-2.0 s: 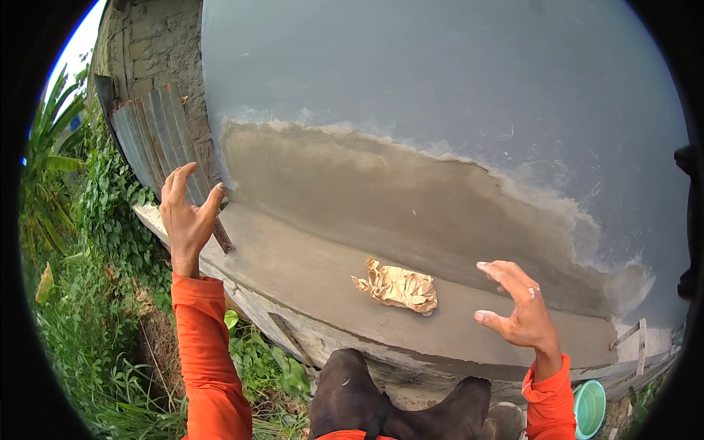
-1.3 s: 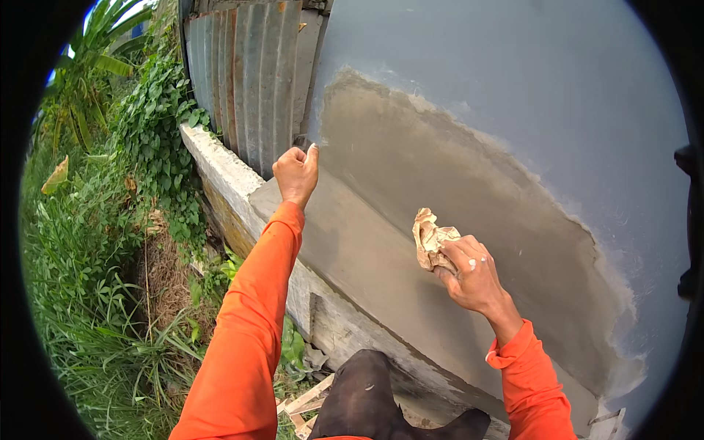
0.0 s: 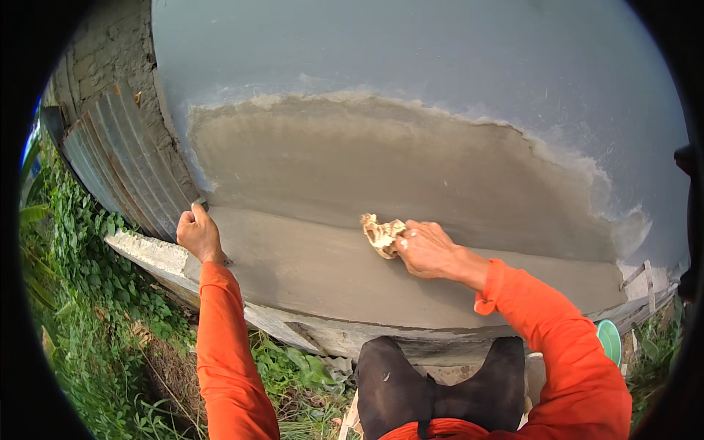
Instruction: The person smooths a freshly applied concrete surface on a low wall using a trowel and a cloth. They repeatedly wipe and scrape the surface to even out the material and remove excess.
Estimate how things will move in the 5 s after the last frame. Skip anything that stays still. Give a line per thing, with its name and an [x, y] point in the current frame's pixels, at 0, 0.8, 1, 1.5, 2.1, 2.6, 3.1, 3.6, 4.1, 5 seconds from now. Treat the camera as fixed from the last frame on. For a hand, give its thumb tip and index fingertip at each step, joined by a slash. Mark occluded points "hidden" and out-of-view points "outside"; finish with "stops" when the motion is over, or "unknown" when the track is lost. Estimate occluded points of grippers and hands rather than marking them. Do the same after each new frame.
crumpled tan paper wad: [384, 235] [442, 236] [492, 238] [507, 237] [574, 249] [560, 257] [567, 245] [590, 223] [591, 229] [599, 261]
left hand: [193, 204]/[201, 223] [186, 203]/[187, 220] [184, 202]/[183, 222] [189, 202]/[180, 209] [187, 197]/[181, 209] [188, 197]/[183, 208] [189, 198]/[185, 208] [192, 197]/[188, 209] [195, 193]/[192, 207] [176, 202]/[175, 220]
right hand: [403, 251]/[402, 247] [444, 249]/[436, 243] [498, 251]/[492, 244] [502, 245]/[503, 238] [560, 245]/[563, 243] [560, 248]/[553, 252] [563, 236]/[559, 240] [578, 233]/[581, 225] [585, 236]/[589, 229] [590, 253]/[590, 259]

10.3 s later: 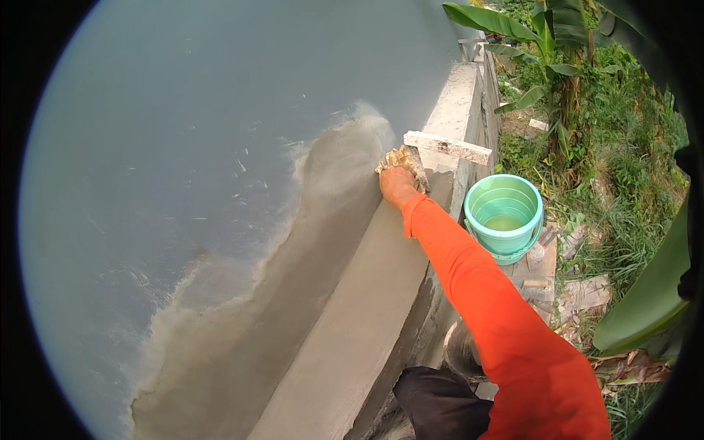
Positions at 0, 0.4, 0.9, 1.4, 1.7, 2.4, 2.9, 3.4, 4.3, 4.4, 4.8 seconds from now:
crumpled tan paper wad: [401, 166] [393, 185] [398, 233] [459, 198] [442, 261] [428, 305] [442, 327] [393, 415] [428, 310] [400, 368] [390, 430]
right hand: [388, 181]/[388, 180] [401, 211]/[397, 207] [420, 240]/[418, 242] [455, 194]/[459, 184] [432, 275]/[439, 265] [416, 324]/[422, 311] [436, 336]/[441, 324] [396, 428]/[396, 415] [423, 325]/[421, 313] [398, 386]/[398, 367] [409, 420]/[406, 412]

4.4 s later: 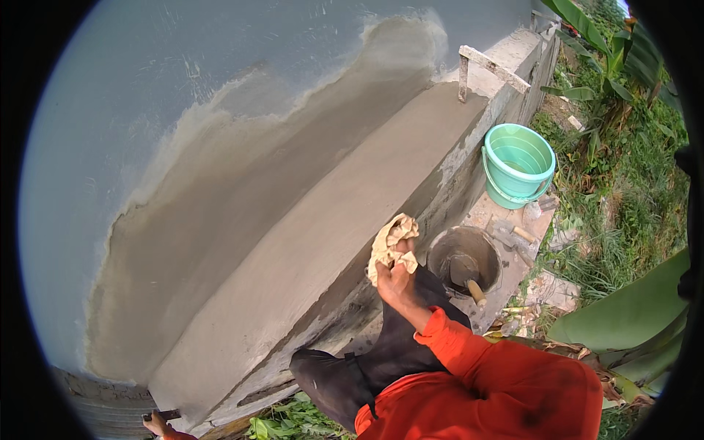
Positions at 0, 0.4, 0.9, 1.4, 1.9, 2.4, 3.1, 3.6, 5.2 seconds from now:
crumpled tan paper wad: [392, 245] [364, 307] [431, 240] [278, 389] [410, 235] [426, 223] [285, 299] [329, 261] [216, 391]
right hand: [383, 263]/[390, 243] [386, 301]/[385, 291] [443, 249]/[442, 220] [292, 403]/[281, 385] [395, 247]/[400, 232] [430, 238]/[425, 202] [298, 321]/[277, 304] [335, 276]/[319, 267] [232, 388]/[215, 380]

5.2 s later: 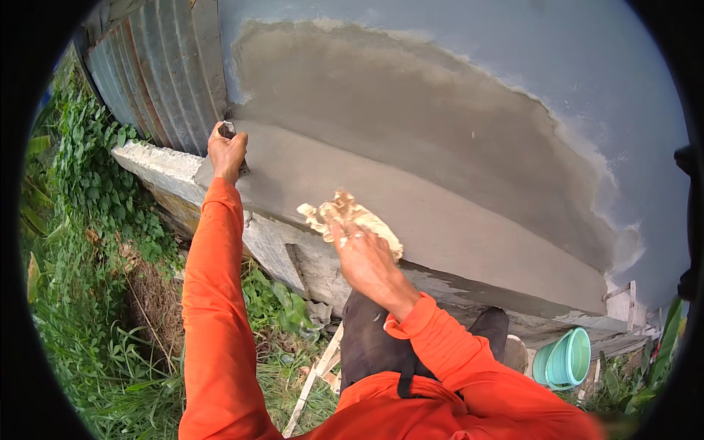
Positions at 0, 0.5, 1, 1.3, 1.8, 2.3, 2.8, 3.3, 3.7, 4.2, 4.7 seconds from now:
crumpled tan paper wad: [352, 223] [417, 235] [312, 291] [257, 308] [186, 200] [213, 194] [240, 215] [200, 189] [201, 216] [222, 206] [261, 223]
left hand: [240, 136]/[235, 136] [245, 145]/[223, 139] [305, 302]/[298, 284] [260, 312]/[245, 300] [204, 218]/[185, 204] [234, 210]/[215, 193] [264, 238]/[249, 210] [213, 209]/[203, 185] [228, 230]/[207, 213] [239, 223]/[222, 213] [292, 230]/[269, 213]
right hand: [374, 243]/[371, 220] [438, 231]/[430, 205] [352, 259]/[345, 237] [245, 138]/[248, 111] [221, 124]/[228, 122] stops

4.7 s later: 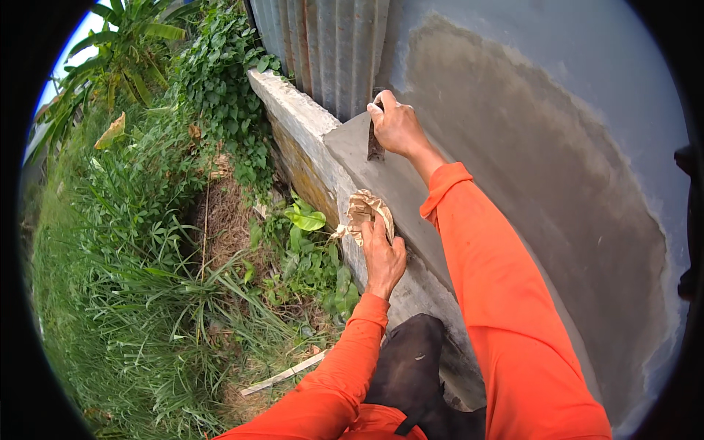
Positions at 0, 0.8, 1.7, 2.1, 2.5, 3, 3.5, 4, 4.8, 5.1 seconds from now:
crumpled tan paper wad: [367, 217] [377, 234] [459, 360] [451, 335] [429, 300] [446, 354] [437, 312] [458, 336] [483, 361] [540, 357]
left hand: [392, 240]/[379, 212] [408, 261]/[395, 229] [458, 386]/[470, 358] [469, 362]/[474, 333] [450, 339]/[442, 308] [445, 393]/[459, 365] [463, 331]/[453, 301] [481, 362]/[477, 334] [463, 379]/[477, 348] [429, 304]/[433, 266]
right hand: [370, 105]/[380, 105] [368, 104]/[379, 103] [373, 102]/[378, 99] [372, 99]/[376, 99] [370, 100]/[376, 96] [366, 101]/[377, 101] [504, 254]/[501, 227] [542, 385]/[543, 372] [487, 387]/[484, 352] [537, 375]/[551, 352]

